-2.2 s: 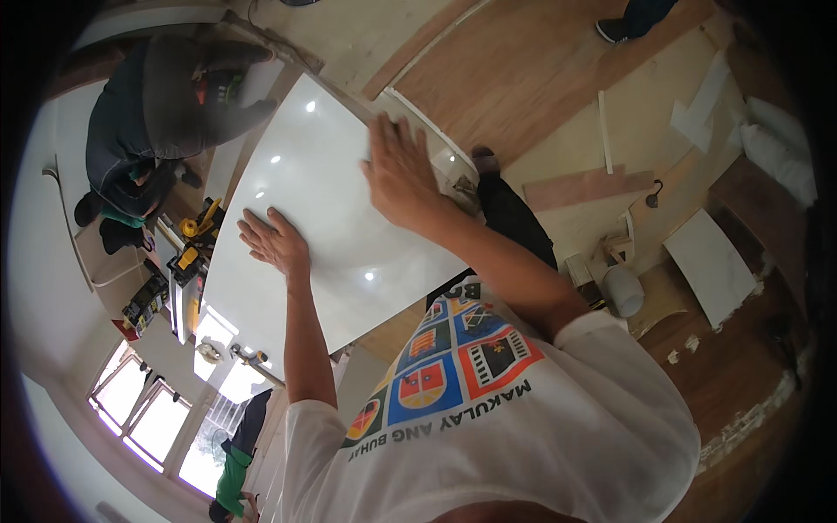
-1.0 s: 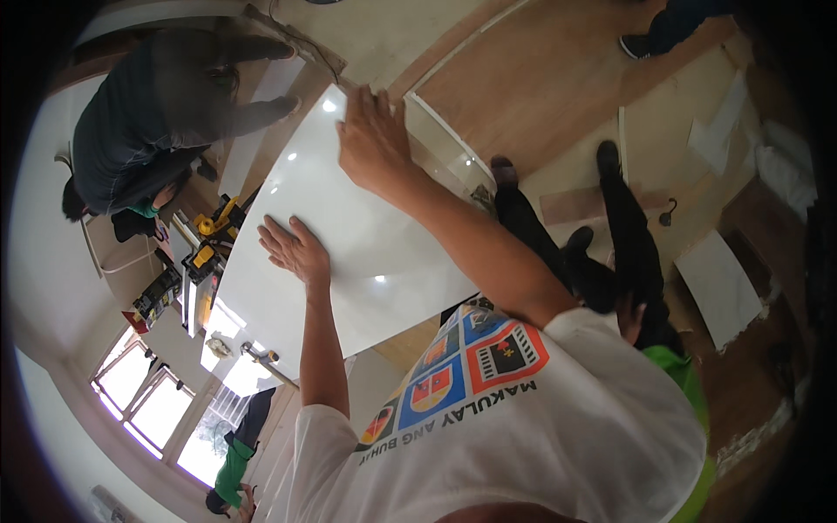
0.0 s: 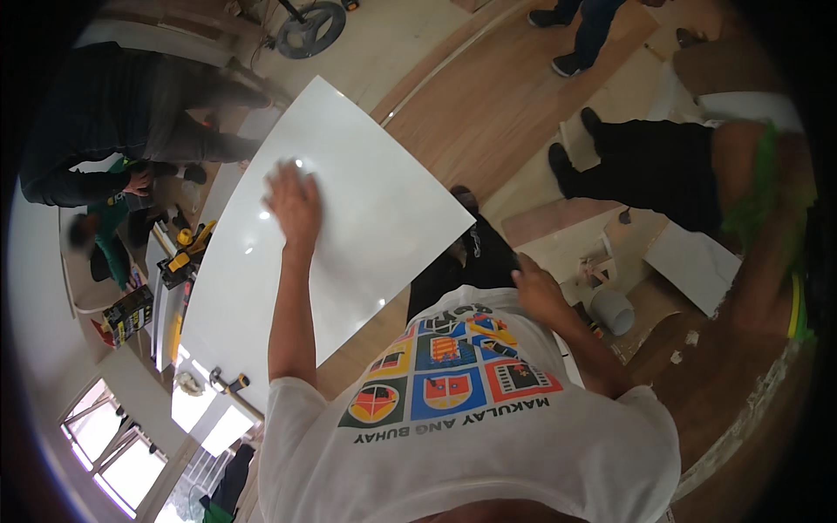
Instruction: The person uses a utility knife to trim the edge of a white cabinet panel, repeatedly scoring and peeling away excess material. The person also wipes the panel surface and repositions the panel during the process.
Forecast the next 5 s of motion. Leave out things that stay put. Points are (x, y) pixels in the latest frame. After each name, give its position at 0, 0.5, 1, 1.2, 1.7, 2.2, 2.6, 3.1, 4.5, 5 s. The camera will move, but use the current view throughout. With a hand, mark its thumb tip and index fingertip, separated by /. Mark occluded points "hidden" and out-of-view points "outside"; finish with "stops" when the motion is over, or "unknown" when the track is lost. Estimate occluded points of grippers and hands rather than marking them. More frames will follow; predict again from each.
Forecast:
gray sandpaper piece: hidden (570, 273) (558, 268) (538, 271) (439, 231) (409, 187) (440, 144) (461, 217) (337, 87) (454, 180)
left hand: (310, 178)/(291, 161) (444, 190)/(447, 183) (437, 184)/(437, 173) (438, 191)/(440, 182) (329, 224)/(302, 215) (333, 222)/(305, 217) (331, 228)/(302, 222) (329, 228)/(298, 223) (330, 223)/(299, 217) (332, 219)/(301, 215)
right hand: (515, 272)/(523, 254) (569, 279)/(572, 267) (560, 275)/(563, 261) (549, 264)/(542, 256) (444, 219)/(447, 214) (413, 169)/(422, 173) (440, 151)/(439, 133) (461, 242)/(465, 207) (337, 103)/(342, 85) (455, 207)/(458, 171)

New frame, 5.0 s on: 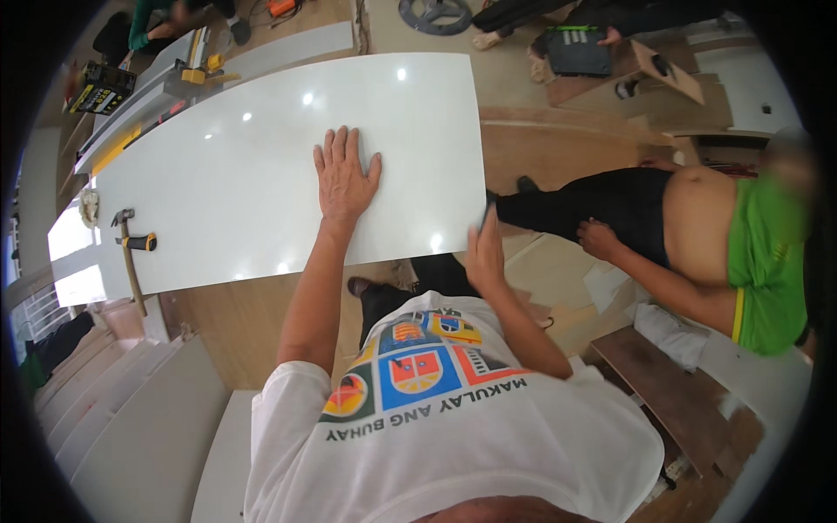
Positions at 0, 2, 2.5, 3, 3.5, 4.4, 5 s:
yellow and black utility knife: (140, 242) (140, 242) (139, 231) (88, 290) (76, 288) (83, 276) (77, 285)
gray sandpaper piece: (489, 209) (104, 154) (95, 182) stops
left hand: (377, 156)/(353, 131) (283, 365)/(287, 363) (206, 362)/(212, 360) (101, 294)/(105, 289) (113, 292)/(117, 288) (69, 278)/(70, 280) (79, 276)/(84, 275)
right hand: (472, 229)/(492, 206) (100, 151)/(115, 124) (170, 211)/(168, 190) (104, 265)/(109, 257) (89, 265)/(94, 261) (98, 255)/(104, 259) (85, 259)/(92, 262)

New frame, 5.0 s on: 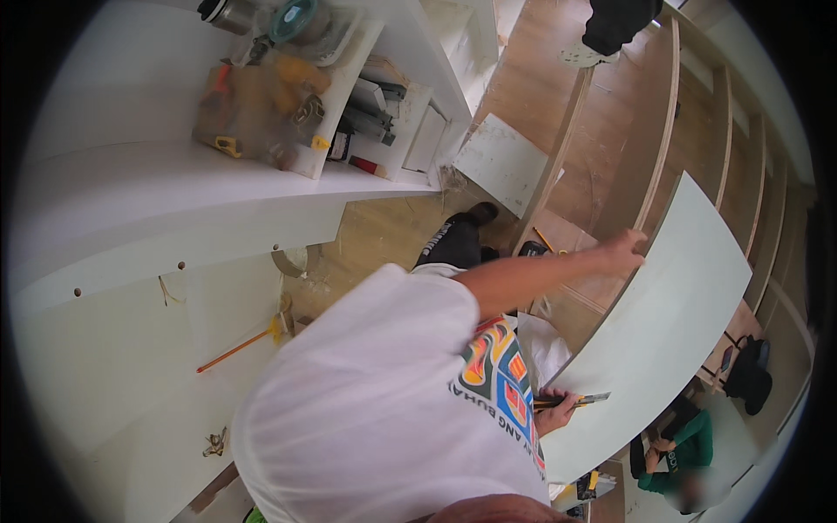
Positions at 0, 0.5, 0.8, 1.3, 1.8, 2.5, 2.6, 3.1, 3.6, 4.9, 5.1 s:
yellow and black utility knife: (565, 401) (602, 394) (568, 441) (538, 469) (536, 480) (534, 507) stops
small wooden block with blade: hidden hidden hidden hidden (521, 246) (514, 370) (506, 367) (480, 400) (459, 423) (459, 423) hidden
long white cabinet panel: (641, 340) (641, 340) (641, 340) (641, 340) (641, 340) (641, 340) (641, 340) (641, 340) (641, 340) (510, 395) (556, 322)
left hand: (637, 257)/(635, 235) (316, 77)/(301, 74) (405, 48)/(392, 34) (494, 109)/(495, 86) (532, 245)/(542, 236) (541, 365)/(531, 377) (532, 367)/(524, 377) (506, 414)/(484, 420) (468, 390)/(464, 386) (543, 259)/(528, 259) (534, 266)/(527, 267)
right hand: (580, 395)/(565, 393) (592, 395)/(594, 388) (567, 437)/(564, 436) (531, 471)/(529, 470) (531, 467)/(529, 466) (496, 388)/(507, 397) (486, 385)/(494, 394) (459, 429)/(458, 432) (448, 407)/(449, 402) (392, 456)/(391, 446) (454, 459)/(454, 457)

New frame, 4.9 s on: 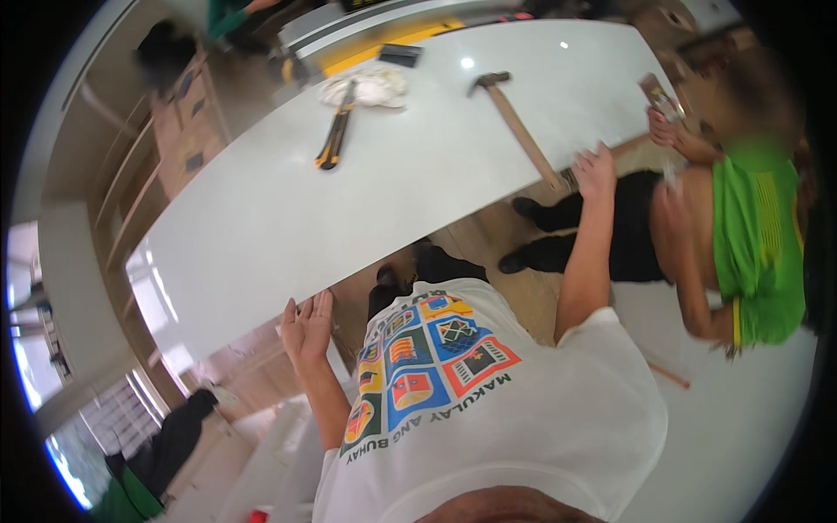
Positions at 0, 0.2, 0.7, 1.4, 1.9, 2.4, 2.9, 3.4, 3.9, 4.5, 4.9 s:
yellow and black utility knife: (336, 131) (336, 131) (364, 126) (351, 196) (300, 236) (279, 254) (272, 258) (164, 316) (179, 307) (175, 307) (153, 274)
long white cabinet panel: (386, 163) (227, 249) stops
left hand: (291, 299)/(314, 291) (299, 301)/(315, 289) (329, 342)/(336, 330) (308, 389)/(312, 383) (266, 389)/(271, 383) (182, 387)/(187, 383) (157, 327)/(162, 321) (146, 239)/(155, 236) (157, 237)/(165, 237) (153, 246)/(160, 248) (151, 252)/(156, 255)
right hand: (596, 138)/(593, 145) (509, 99)/(512, 95) (352, 108)/(363, 97) (356, 164)/(356, 158) (308, 204)/(314, 205) (286, 226)/(290, 234) (279, 233)/(282, 239) (162, 301)/(168, 292) (177, 298)/(182, 294) (171, 302)/(175, 301) (144, 274)/(154, 275)

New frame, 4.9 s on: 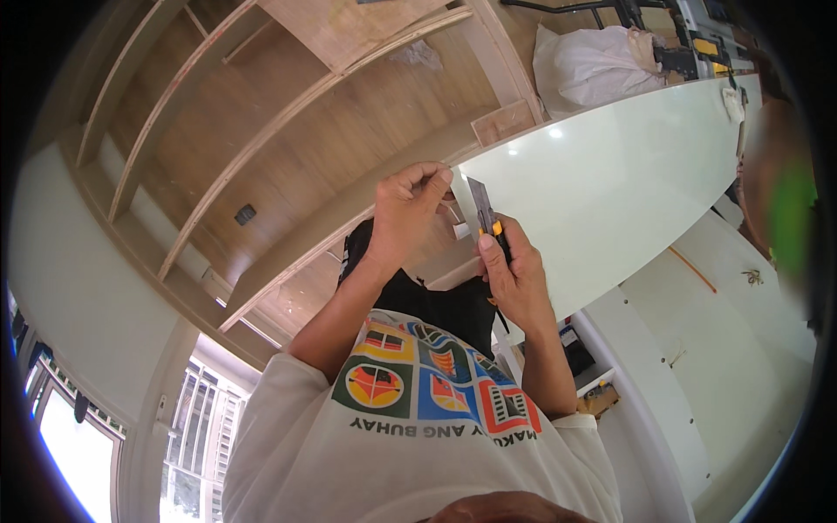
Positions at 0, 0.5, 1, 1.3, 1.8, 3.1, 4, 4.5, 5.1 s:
yellow and black utility knife: (489, 229) (492, 220) (491, 214) (478, 214) (466, 212) (473, 214) (470, 211) (465, 225) (469, 219)
left hand: (447, 174)/(449, 176) (456, 194)/(457, 193) (456, 194)/(456, 192) (453, 196)/(453, 194) (439, 188)/(439, 189) (453, 197)/(454, 197) (450, 199)/(445, 197) (451, 204)/(449, 203) (454, 207)/(450, 205)
right hand: (485, 238)/(483, 227) (482, 215)/(477, 206) (478, 222)/(489, 210) (474, 230)/(483, 225) (467, 226)/(479, 220) (471, 229)/(482, 228) (471, 227)/(481, 230) (473, 239)/(481, 241) (476, 241)/(483, 238)

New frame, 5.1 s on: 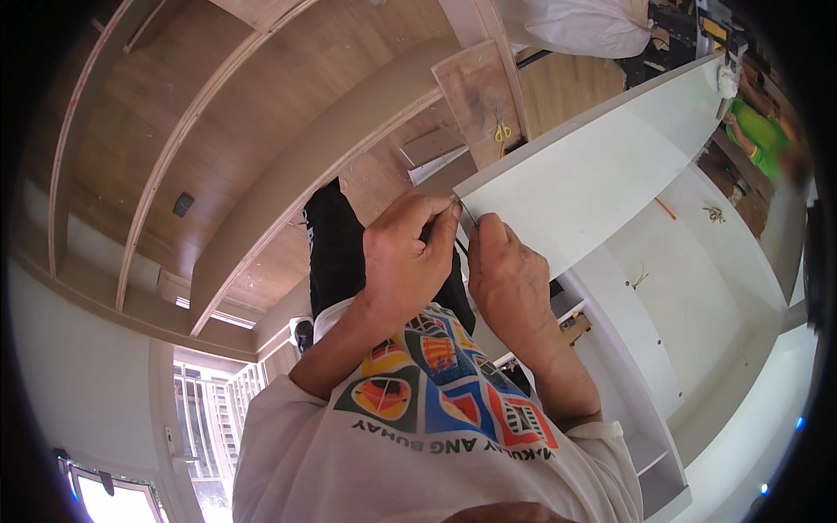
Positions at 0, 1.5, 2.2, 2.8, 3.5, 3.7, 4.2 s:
yellow and black utility knife: (467, 217) (445, 195) (498, 209) (476, 197) (474, 209) stops
left hand: (452, 212)/(448, 210) (433, 194)/(435, 193) (456, 184)/(454, 190) (456, 186)/(457, 194) (458, 208)/(456, 204) stops
right hand: (477, 243)/(486, 242) (461, 228)/(466, 217) (491, 231)/(504, 234) (478, 219)/(493, 226) (477, 231)/(493, 240) stops

